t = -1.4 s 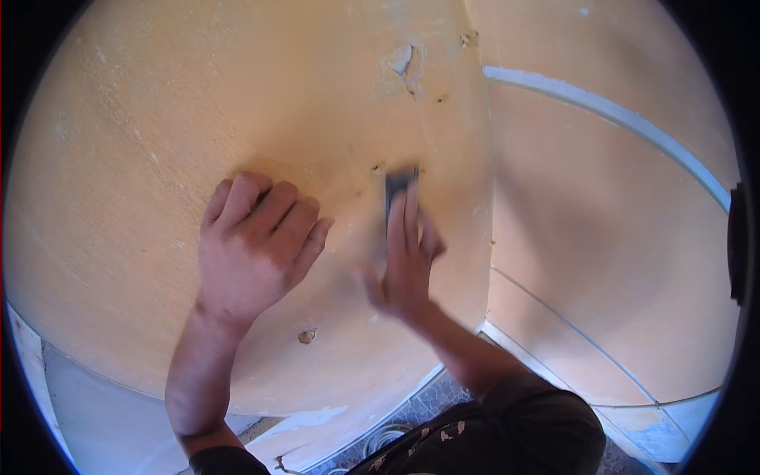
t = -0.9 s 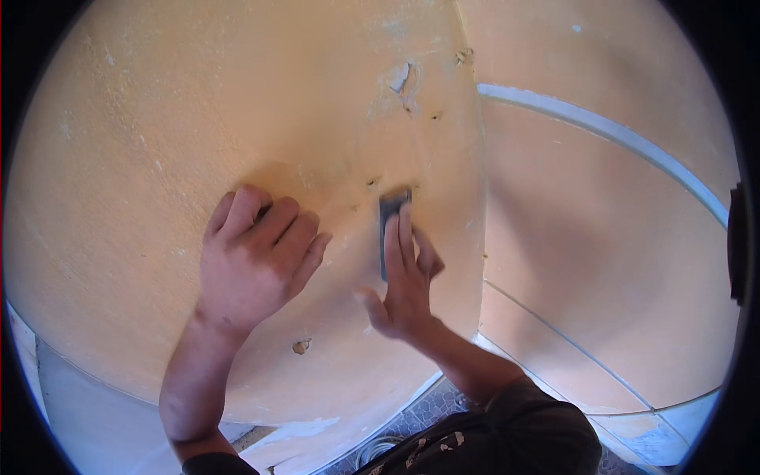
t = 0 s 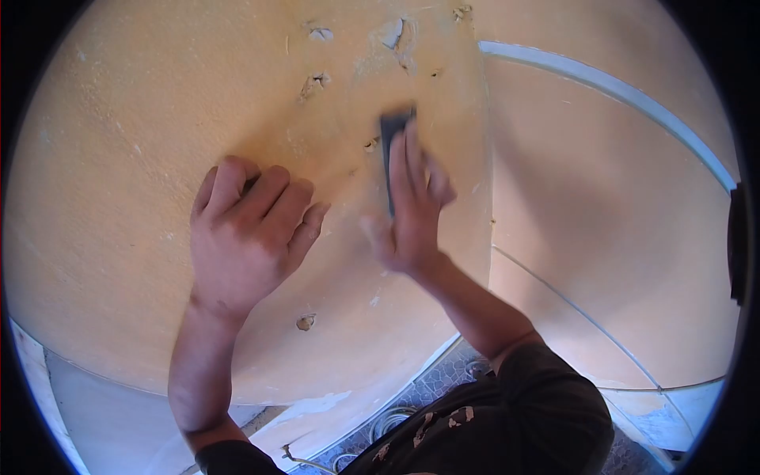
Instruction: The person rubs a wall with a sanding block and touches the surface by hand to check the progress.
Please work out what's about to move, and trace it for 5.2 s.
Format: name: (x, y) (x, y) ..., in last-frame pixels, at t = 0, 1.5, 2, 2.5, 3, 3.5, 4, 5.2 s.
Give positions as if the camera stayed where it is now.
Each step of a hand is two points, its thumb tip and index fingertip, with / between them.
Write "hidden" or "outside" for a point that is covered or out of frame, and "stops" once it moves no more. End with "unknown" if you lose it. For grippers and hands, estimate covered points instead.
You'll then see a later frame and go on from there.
dark gray sanding block: (399, 154) (395, 205) (401, 146) (394, 103) (404, 139) (396, 206) (398, 203) (383, 254)
right hand: (356, 213)/(398, 140) (348, 269)/(392, 199) (342, 206)/(398, 131) (340, 174)/(396, 93) (355, 216)/(401, 147) (354, 271)/(395, 198) (356, 263)/(396, 199) (355, 310)/(376, 260)

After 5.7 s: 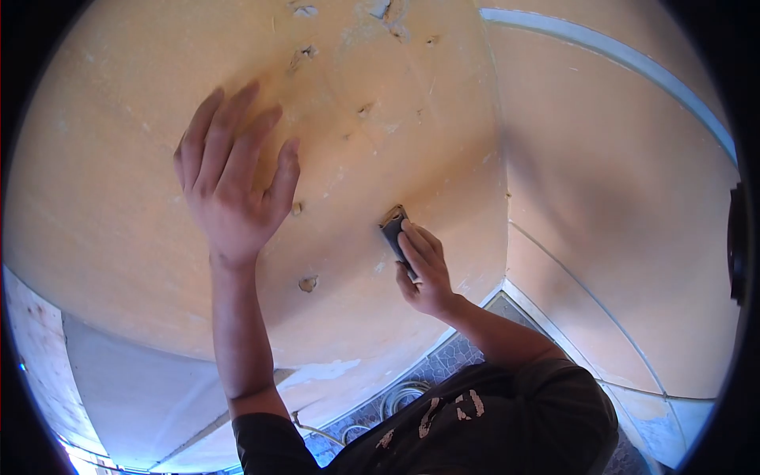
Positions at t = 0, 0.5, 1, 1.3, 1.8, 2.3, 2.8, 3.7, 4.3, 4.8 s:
dark gray sanding block: (400, 241) (497, 292) (510, 272) (506, 260) (510, 272) (489, 275) (497, 270) (320, 179) (309, 167) (335, 187)
left hand: (288, 138)/(275, 112) (364, 213)/(349, 182) (404, 224)/(360, 175) (395, 193)/(328, 142) (363, 230)/(285, 194) (365, 212)/(290, 171) (375, 235)/(312, 186) (332, 318)/(295, 301) (318, 319)/(287, 304) (321, 306)/(267, 282)
right hand: (400, 263)/(400, 235) (494, 309)/(504, 280) (509, 287)/(514, 262) (508, 271)/(509, 246) (512, 279)/(510, 258) (492, 285)/(491, 261) (499, 283)/(501, 256) (315, 207)/(308, 172) (302, 194)/(296, 164) (330, 212)/(322, 188)

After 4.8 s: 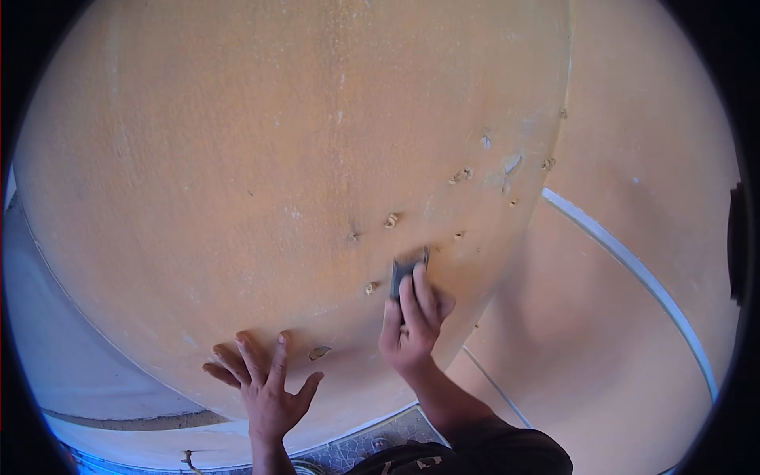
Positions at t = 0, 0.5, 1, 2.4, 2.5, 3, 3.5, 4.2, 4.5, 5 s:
dark gray sanding block: (408, 283) (402, 281) (409, 256) (411, 272) (421, 246) (412, 272) (405, 287) (405, 296) (428, 293) (433, 315)
left hand: (315, 375)/(284, 335) (315, 377)/(286, 337) (316, 378)/(289, 339) (359, 278)/(358, 231) (359, 277)/(356, 233) (360, 284)/(354, 237) (353, 286)/(351, 237) (356, 289)/(351, 236) (355, 287)/(352, 234) (380, 299)/(368, 258)
right hand: (389, 300)/(400, 278) (382, 287)/(398, 267) (393, 266)/(412, 238) (395, 281)/(403, 257) (397, 260)/(410, 233) (395, 281)/(407, 256) (389, 290)/(401, 267) (379, 311)/(402, 289) (433, 307)/(454, 272) (439, 311)/(449, 264)

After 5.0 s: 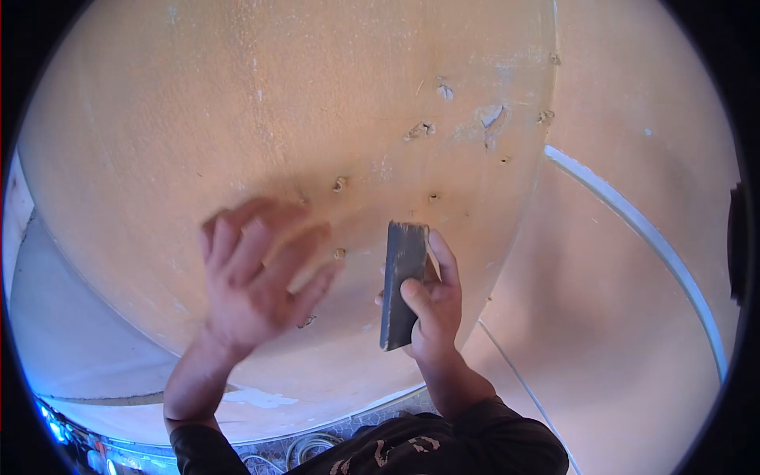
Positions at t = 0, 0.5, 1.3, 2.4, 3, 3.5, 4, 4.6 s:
dark gray sanding block: (404, 284) (367, 356) (362, 435) (383, 220) (375, 236) (382, 260) (381, 214) (363, 258)
left hand: (332, 264)/(313, 223) (349, 330)/(350, 305) (356, 437)/(363, 402) (318, 189)/(329, 164) (314, 185)/(316, 162) (311, 184)/(313, 159) (317, 191)/(314, 168) (314, 187)/(310, 170)
right hand: (407, 279)/(425, 230) (376, 360)/(388, 311) (369, 430)/(368, 400) (380, 228)/(394, 187) (374, 248)/(385, 209) (380, 265)/(394, 237) (377, 226)/(397, 182) (363, 268)/(370, 230)

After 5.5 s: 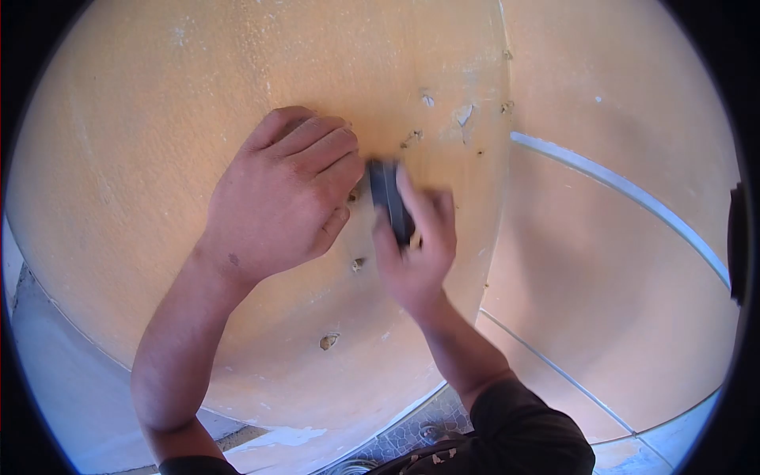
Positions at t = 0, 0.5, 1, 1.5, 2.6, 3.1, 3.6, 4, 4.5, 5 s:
dark gray sanding block: (391, 203) (391, 170) (395, 195) (386, 257) (384, 303) (386, 292) (404, 390) (452, 397) (440, 410) (445, 400)
left hand: (323, 193)/(332, 181) (324, 189)/(336, 177) (324, 189)/(337, 183) (323, 184)/(339, 182) (326, 194)/(342, 193) (332, 213)/(347, 210) (334, 227)/(331, 190) (361, 351)/(340, 318) (349, 352)/(324, 320) (300, 371)/(243, 366)
right hand: (385, 220)/(399, 175) (384, 196)/(398, 145) (388, 209)/(407, 161) (384, 270)/(391, 235) (377, 312)/(393, 290) (376, 306)/(395, 283) (399, 391)/(411, 369) (451, 393)/(465, 371) (438, 408)/(448, 385) (442, 398)/(453, 375)

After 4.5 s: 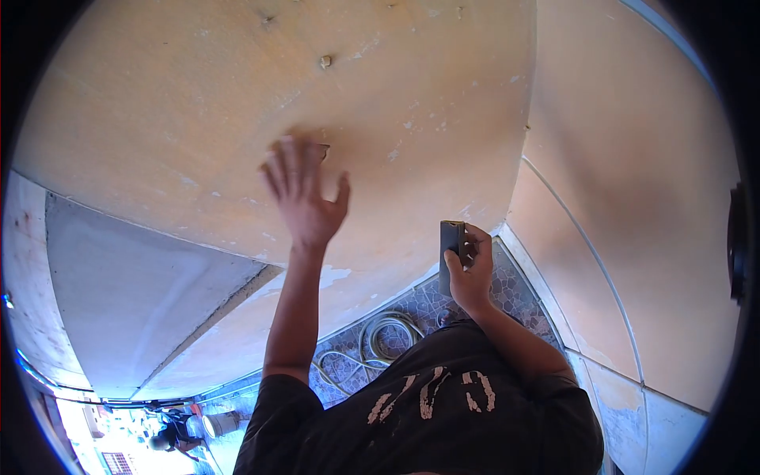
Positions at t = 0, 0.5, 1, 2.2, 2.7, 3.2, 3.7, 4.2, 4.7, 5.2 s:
dark gray sanding block: (451, 256) (458, 246) (456, 248) (469, 229) (471, 228) (447, 164) (399, 111) (241, 2) hidden (104, 88)
left hand: (345, 172)/(308, 135) (298, 197)/(238, 196) (283, 208)/(219, 202) (223, 76)/(154, 47) (218, 80)/(159, 37) (295, 133)/(249, 81) (217, 110)/(155, 67) (127, 77)/(86, 46) unknown
right hand: (450, 253)/(464, 228) (455, 242)/(471, 217) (454, 247)/(467, 219) (469, 223)/(484, 201) (472, 221)/(490, 199) (450, 157)/(464, 125) (412, 78)/(374, 55) (217, 33)/outside unknown

